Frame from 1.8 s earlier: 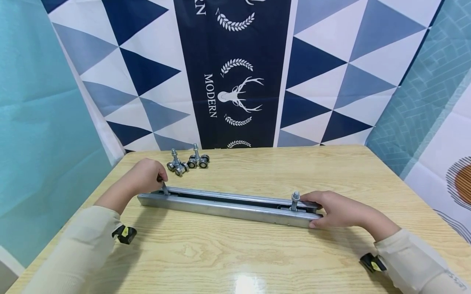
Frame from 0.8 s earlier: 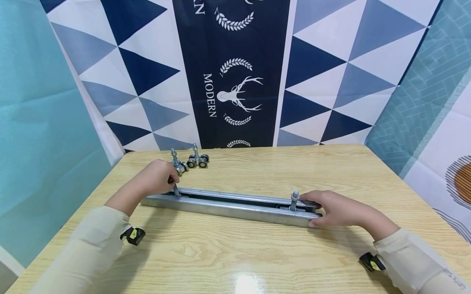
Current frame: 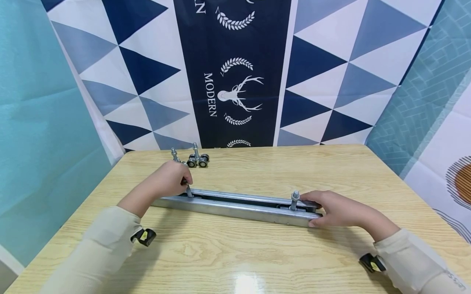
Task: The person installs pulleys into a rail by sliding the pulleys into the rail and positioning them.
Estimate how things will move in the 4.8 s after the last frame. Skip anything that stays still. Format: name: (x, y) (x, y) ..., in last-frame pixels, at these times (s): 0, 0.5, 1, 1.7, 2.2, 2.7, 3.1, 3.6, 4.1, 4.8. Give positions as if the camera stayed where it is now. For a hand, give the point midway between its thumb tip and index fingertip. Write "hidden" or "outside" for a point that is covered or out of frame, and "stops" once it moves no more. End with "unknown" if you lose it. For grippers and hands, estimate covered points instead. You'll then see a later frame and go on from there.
metal four-wheel pulley with bolt: (189, 193) (194, 193) (198, 194) (202, 194) (205, 195) (210, 196) (216, 197) (221, 197) (225, 197) (230, 198)
left hand: (190, 185) (201, 185) (205, 185) (210, 186) (213, 186) (219, 187) (223, 188) (229, 188) (233, 189) (238, 189)

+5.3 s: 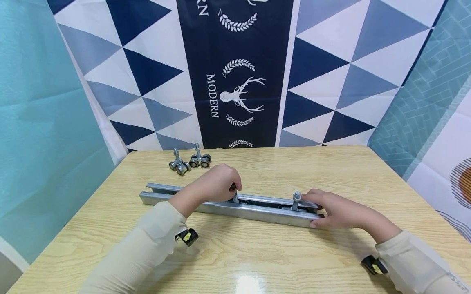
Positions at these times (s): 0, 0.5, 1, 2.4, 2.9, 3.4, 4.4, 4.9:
left hand: (244, 190) (246, 190) (250, 190) (242, 183) (220, 167) (206, 156) (187, 154) (188, 156)

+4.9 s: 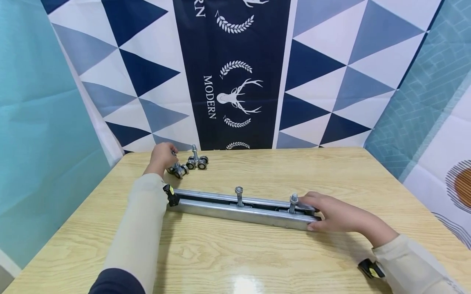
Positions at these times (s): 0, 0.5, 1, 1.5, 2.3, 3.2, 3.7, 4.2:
metal four-wheel pulley with bolt: (177, 168) (176, 171) (170, 171) (149, 170) (124, 180) (128, 194) (131, 194) (139, 194)
left hand: (184, 157) (182, 162) (175, 160) (154, 157) (130, 168) (138, 182) (141, 182) (148, 183)

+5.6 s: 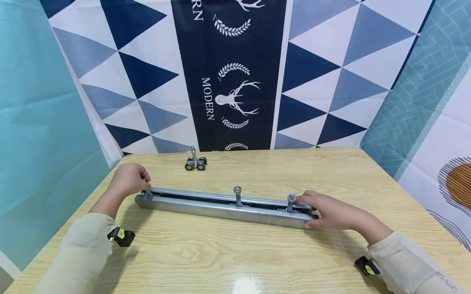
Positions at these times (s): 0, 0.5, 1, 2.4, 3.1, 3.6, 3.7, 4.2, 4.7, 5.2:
metal four-wheel pulley with bolt: (148, 194) (154, 193) (162, 194) (176, 195) (182, 195) (186, 195) (187, 195) (190, 196) stops
left hand: (155, 185) (162, 185) (169, 187) (183, 188) (189, 189) (194, 190) (194, 190) (197, 190) stops

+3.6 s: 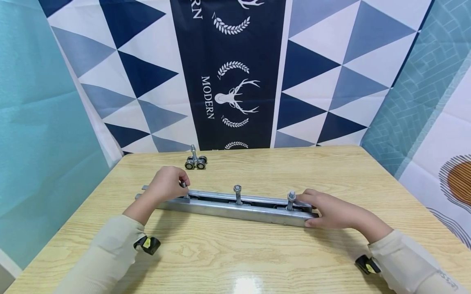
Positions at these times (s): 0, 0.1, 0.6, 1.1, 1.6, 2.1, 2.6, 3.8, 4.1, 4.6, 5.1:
left hand: (194, 189) (194, 189) (197, 189) (198, 190) (200, 190) (202, 190) (205, 190) (198, 155) (199, 150) (203, 149) (199, 158)

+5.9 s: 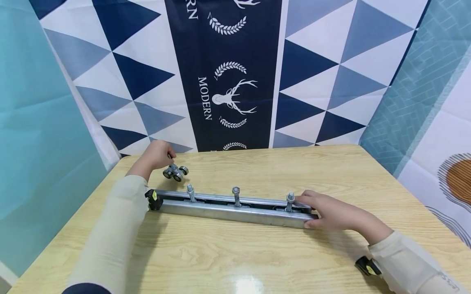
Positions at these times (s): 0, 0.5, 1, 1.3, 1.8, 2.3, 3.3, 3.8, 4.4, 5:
metal four-wheel pulley with bolt: (174, 170) (150, 172) (133, 178) (126, 181) (124, 191) (126, 195) (134, 196) (138, 196) (143, 195) (148, 195)
left hand: (181, 160) (156, 161) (138, 167) (131, 171) (130, 180) (133, 185) (143, 186) (148, 187) (151, 186) (156, 187)

